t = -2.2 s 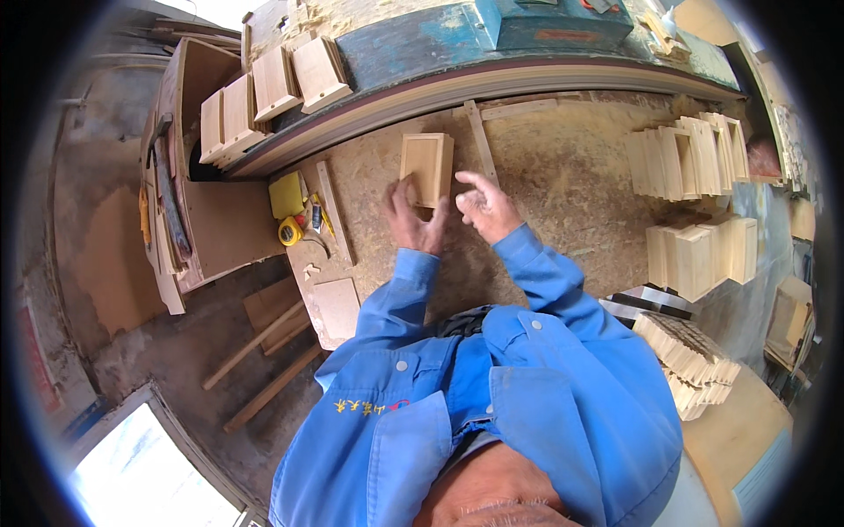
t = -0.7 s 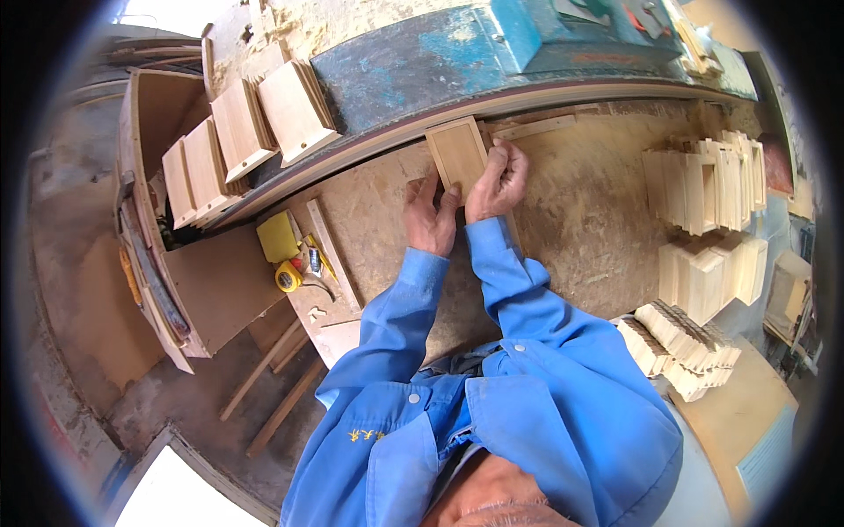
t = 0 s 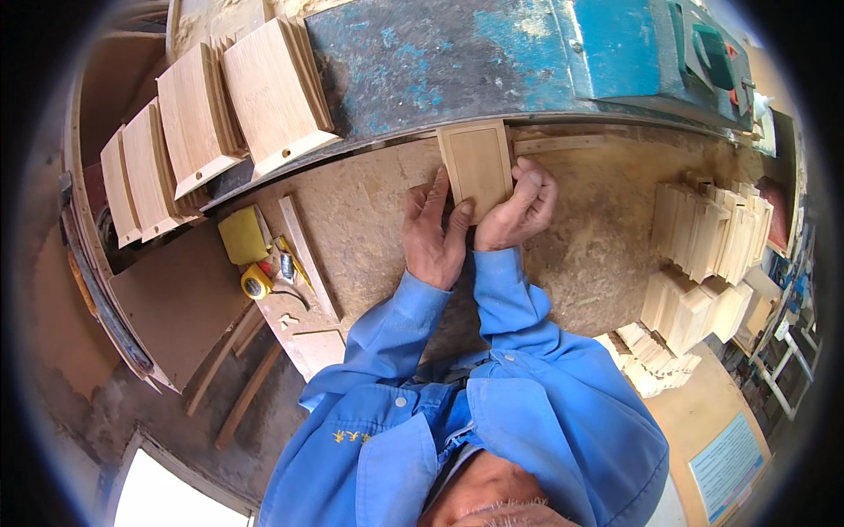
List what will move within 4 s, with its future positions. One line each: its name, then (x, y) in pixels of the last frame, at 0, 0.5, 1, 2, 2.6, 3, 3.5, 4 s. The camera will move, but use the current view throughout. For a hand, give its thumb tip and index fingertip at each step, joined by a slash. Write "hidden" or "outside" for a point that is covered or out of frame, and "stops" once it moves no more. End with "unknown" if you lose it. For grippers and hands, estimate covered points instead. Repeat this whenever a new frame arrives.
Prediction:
small wooden box with closed lid: (476, 167) (471, 156) (474, 193) (473, 231) (476, 166) (476, 169) (474, 173) (482, 166)
left hand: (469, 206)/(441, 170) (462, 194)/(441, 160) (453, 229)/(441, 204) (469, 259)/(451, 210) (457, 142)/(456, 140) (452, 142)/(455, 143) (451, 144)/(454, 145) (461, 139)/(463, 141)
right hand: (532, 171)/(526, 162) (517, 152)/(509, 146) (519, 176)/(499, 179) (495, 236)/(479, 190) (491, 131)/(469, 134) (488, 131)/(470, 137) (489, 134)/(471, 139) (497, 130)/(478, 139)

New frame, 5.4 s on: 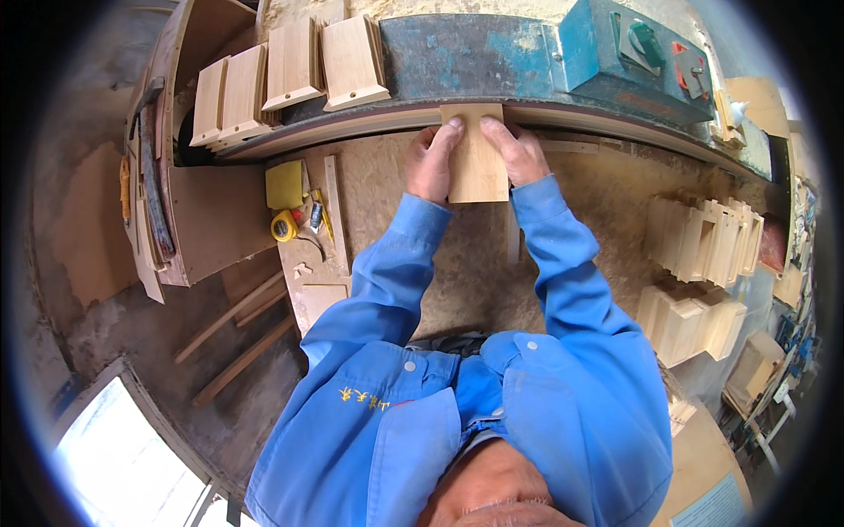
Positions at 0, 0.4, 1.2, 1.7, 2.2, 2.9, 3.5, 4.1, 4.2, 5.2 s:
small wooden box with closed lid: (475, 153) (470, 156) (583, 268) (582, 271) (585, 267) (575, 240) (560, 232) (607, 322) (618, 335) (705, 339)
left hand: (454, 122)/(460, 131) (442, 124)/(455, 131) (591, 234)/(586, 236) (596, 232)/(599, 238) (603, 243)/(592, 237) (557, 203)/(571, 220) (531, 212)/(535, 186) (590, 327)/(602, 295) (607, 338)/(617, 307) (682, 360)/(676, 348)
right hand: (486, 122)/(476, 132) (484, 126)/(472, 131) (624, 251)/(594, 227) (616, 246)/(587, 229) (616, 247)/(591, 224) (601, 271)/(592, 213) (619, 284)/(602, 226) (627, 352)/(626, 333) (633, 362)/(633, 347) (698, 370)/(702, 362)

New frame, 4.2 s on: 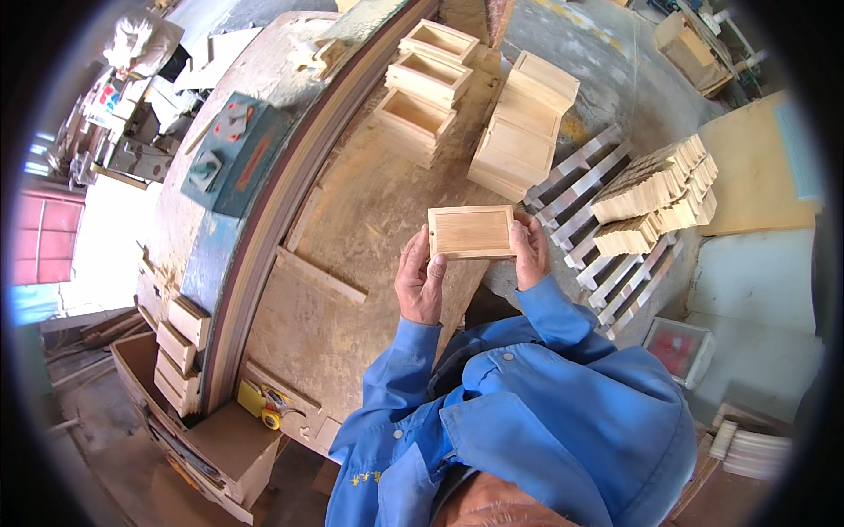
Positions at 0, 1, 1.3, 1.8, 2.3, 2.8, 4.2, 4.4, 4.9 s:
small wooden box with closed lid: (471, 233) (531, 120) (527, 127) stops
small open wooden box: (442, 42) (442, 42) (442, 42) (442, 42) (442, 42) (434, 51) (379, 251) (380, 249) (378, 257)
left hand: (442, 254)/(426, 229) (528, 160)/(525, 162) (549, 152)/(530, 151) (505, 144)/(502, 146) (527, 160)/(519, 162) (483, 179)/(483, 175) (209, 361)/(190, 356) (206, 324)/(191, 311) (217, 328)/(208, 319)
right hand: (513, 223)/(508, 214) (574, 133)/(571, 125) (573, 151)/(569, 138) (572, 62)/(555, 60) (535, 75)/(513, 79) (445, 53)/(446, 51) (400, 218)/(395, 213) (404, 216)/(398, 213) unknown

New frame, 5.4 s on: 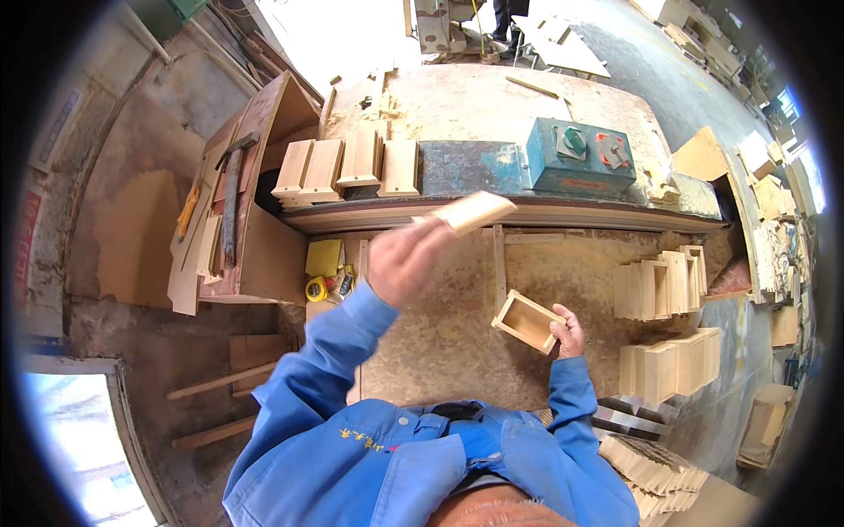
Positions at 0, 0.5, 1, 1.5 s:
small open wooden box: (529, 321) (499, 325) (502, 299) (502, 299)
flat wooden sliding lid: (468, 213) (485, 294) (434, 275) (435, 284)
left hand: (438, 242)/(448, 229) (463, 314)/(461, 302) (402, 282)/(403, 264) (398, 284)/(403, 272)
right hand: (553, 323)/(554, 308) (523, 308)/(518, 290) (535, 297)/(529, 281) (538, 292)/(531, 279)

